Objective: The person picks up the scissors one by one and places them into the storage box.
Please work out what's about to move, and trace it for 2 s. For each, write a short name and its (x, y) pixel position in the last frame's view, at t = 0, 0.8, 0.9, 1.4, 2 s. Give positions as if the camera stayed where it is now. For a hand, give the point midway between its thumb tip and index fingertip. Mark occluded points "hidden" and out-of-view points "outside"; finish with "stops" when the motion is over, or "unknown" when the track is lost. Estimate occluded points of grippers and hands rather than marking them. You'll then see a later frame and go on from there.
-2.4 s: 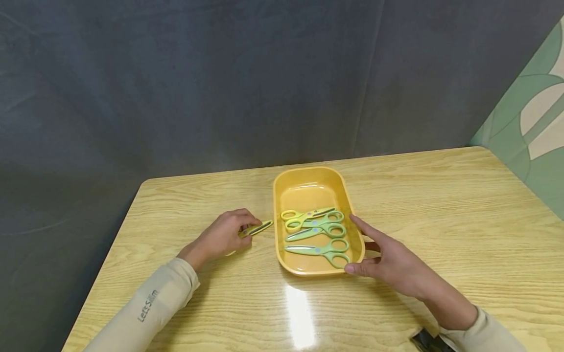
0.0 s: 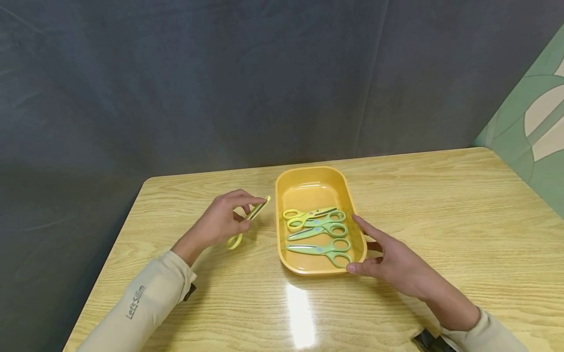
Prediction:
yellow scissors: (248, 220) (251, 213) (252, 213) (254, 215) (258, 212)
left hand: (265, 212) (269, 207) (269, 208) (273, 210) (277, 208)

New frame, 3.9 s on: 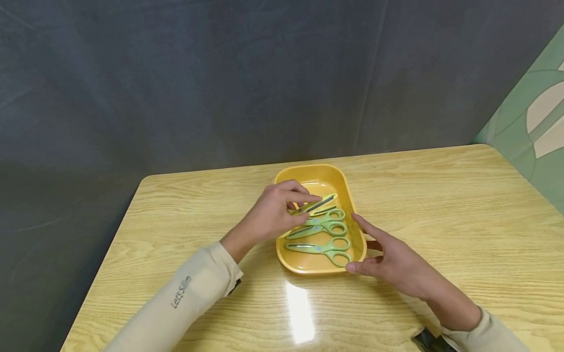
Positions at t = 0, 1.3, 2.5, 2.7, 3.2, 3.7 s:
yellow scissors: (305, 210) (314, 230) (319, 245) stops
left hand: (321, 209) (331, 230) (331, 246) stops

